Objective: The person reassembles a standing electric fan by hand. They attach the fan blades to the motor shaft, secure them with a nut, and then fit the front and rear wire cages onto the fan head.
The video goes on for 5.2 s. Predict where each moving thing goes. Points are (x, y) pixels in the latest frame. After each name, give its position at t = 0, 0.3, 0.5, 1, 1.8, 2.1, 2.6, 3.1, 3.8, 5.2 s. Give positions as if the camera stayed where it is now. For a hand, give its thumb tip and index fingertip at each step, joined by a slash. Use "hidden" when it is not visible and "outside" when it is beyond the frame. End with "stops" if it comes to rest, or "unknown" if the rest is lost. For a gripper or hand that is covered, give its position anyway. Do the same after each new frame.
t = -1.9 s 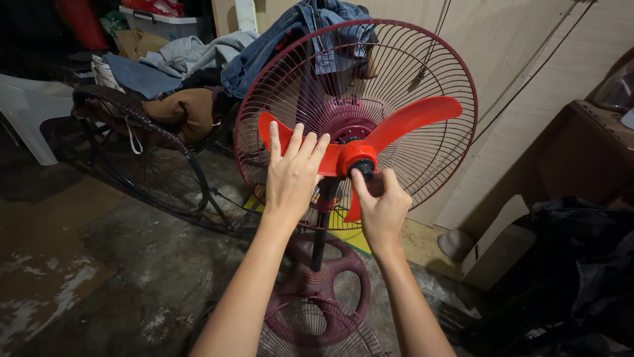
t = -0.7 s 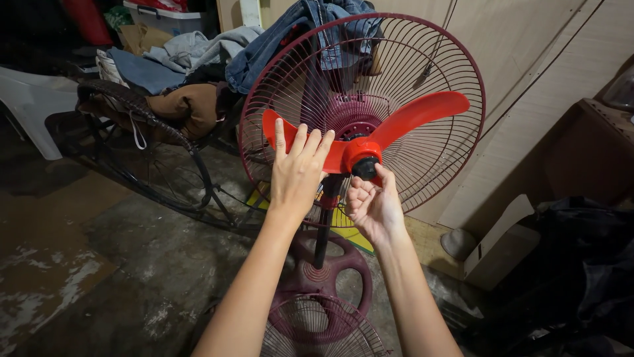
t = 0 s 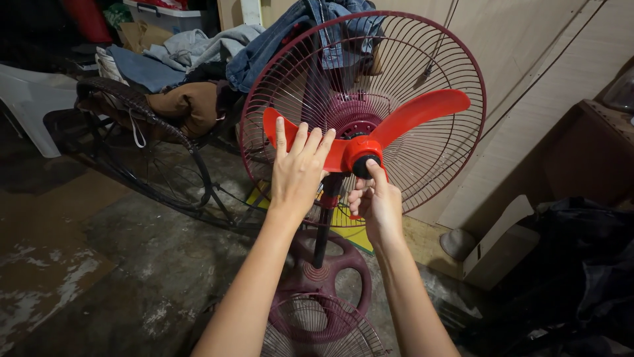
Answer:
right hand: (374, 162)/(361, 183) (361, 166)/(371, 183) (357, 172)/(379, 166) (362, 180)/(369, 158) (352, 181)/(368, 164) (360, 178)/(373, 161) (358, 174)/(381, 164) (356, 176)/(377, 164) (361, 176)/(376, 162) (357, 181)/(368, 159)

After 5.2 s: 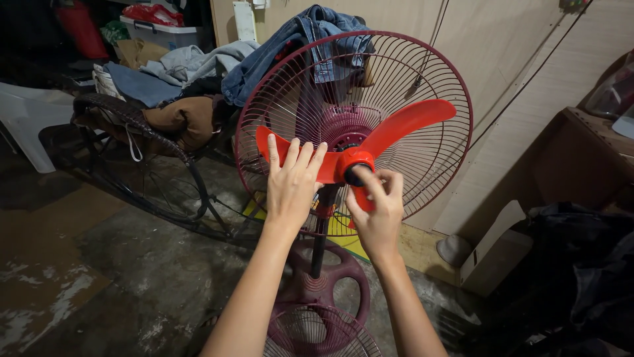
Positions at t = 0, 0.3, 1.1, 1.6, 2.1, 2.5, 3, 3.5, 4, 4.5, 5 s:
right hand: (352, 191)/(361, 170) (351, 185)/(368, 181) (356, 182)/(365, 189) (346, 191)/(352, 176) (356, 181)/(370, 173) (353, 187)/(365, 170) (349, 192)/(355, 172) (353, 180)/(366, 180) (351, 179)/(369, 174) (354, 175)/(369, 184) (355, 189)/(357, 167)

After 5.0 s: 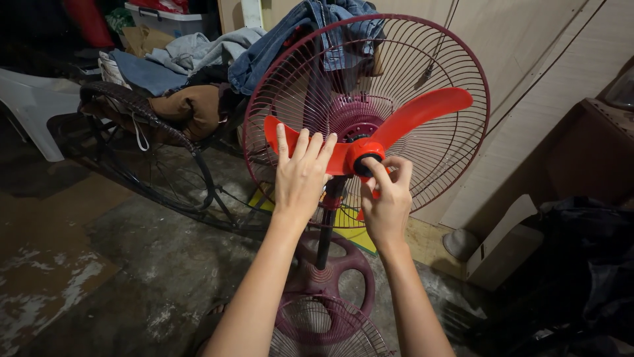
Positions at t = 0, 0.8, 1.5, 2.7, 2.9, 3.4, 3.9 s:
front wire fan cage with red logo cap: (323, 331) (323, 331) (323, 331) (323, 331) (323, 331) outside outside
left hand: (326, 174)/(331, 131) (326, 174)/(331, 130) (327, 174)/(332, 130) (325, 291)/(326, 284) (274, 340)/(268, 326) outside (254, 307)/(239, 323)
right hand: (366, 179)/(368, 156) (364, 169)/(382, 170) (362, 163)/(375, 182) (374, 273)/(383, 267) (394, 342)/(400, 338) outside outside

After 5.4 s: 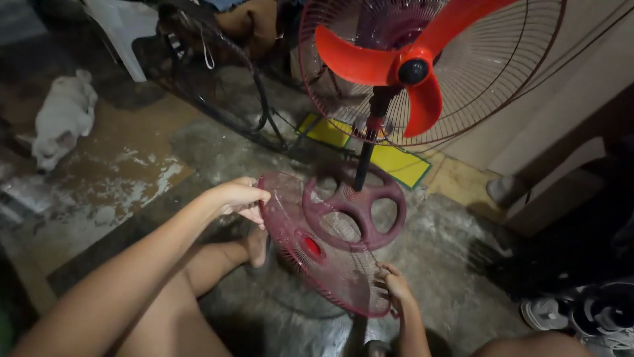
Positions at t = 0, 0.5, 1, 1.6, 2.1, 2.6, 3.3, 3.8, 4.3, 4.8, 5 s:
front wire fan cage with red logo cap: (313, 247) (312, 228) (401, 172) (431, 102) (419, 113) (448, 23) (460, 16) (450, 25) (441, 28) (452, 30) (454, 29)
left hand: (269, 194)/(270, 200) (292, 172)/(285, 178) (275, 83)/(282, 98) (262, 52)/(258, 96) (260, 59)/(263, 100) (268, 38)/(279, 42) (286, 22)/outside (288, 33)/(286, 9) (284, 35)/(282, 3) (287, 45)/(283, 9) (287, 47)/(282, 10)
right hand: (375, 267)/(375, 256) (334, 224)/(335, 215) (527, 124)/(520, 129) (563, 121)/(552, 116) (595, 113)/(569, 132) (623, 20)/(589, 41) (582, 39)/(554, 54) stops

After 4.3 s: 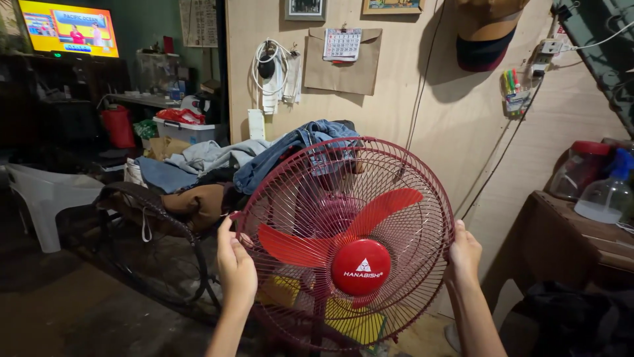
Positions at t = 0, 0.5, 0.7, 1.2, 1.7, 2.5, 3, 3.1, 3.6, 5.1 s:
front wire fan cage with red logo cap: (351, 252) (353, 254) (353, 254) (348, 247) (354, 239) (354, 243) (349, 242) (350, 243) (355, 243) (367, 235)
left hand: (236, 238)/(236, 215) (239, 245)/(236, 218) (239, 246)/(235, 219) (240, 244)/(235, 217) (245, 247)/(241, 231) (244, 233)/(248, 238) (244, 233)/(252, 235) (245, 233)/(253, 234) (225, 225)/(237, 220) (274, 302)/(288, 307)
right hand: (461, 222)/(447, 231) (460, 222)/(448, 231) (461, 223)/(449, 230) (459, 221)/(446, 232) (466, 227)/(462, 234) (465, 228)/(460, 234) (458, 229)/(455, 223) (457, 229)/(453, 222) (460, 233)/(456, 226) (400, 334)/(383, 329)

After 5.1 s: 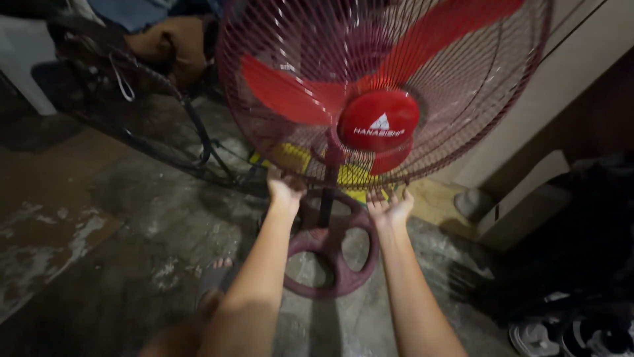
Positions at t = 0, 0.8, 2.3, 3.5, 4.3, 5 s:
front wire fan cage with red logo cap: (381, 89) (387, 94) (364, 93) (370, 89) (344, 86) (358, 91)
left hand: (273, 166)/(289, 170) (288, 168)/(293, 164) (209, 23)/outside (311, 50)/outside (165, 27)/(188, 42) (202, 13)/(224, 34)
right hand: (406, 193)/(388, 189) (411, 177)/(403, 156) (406, 179)/(401, 164) (429, 180)/(418, 179) (523, 54)/(496, 59) (529, 54)/(503, 55)

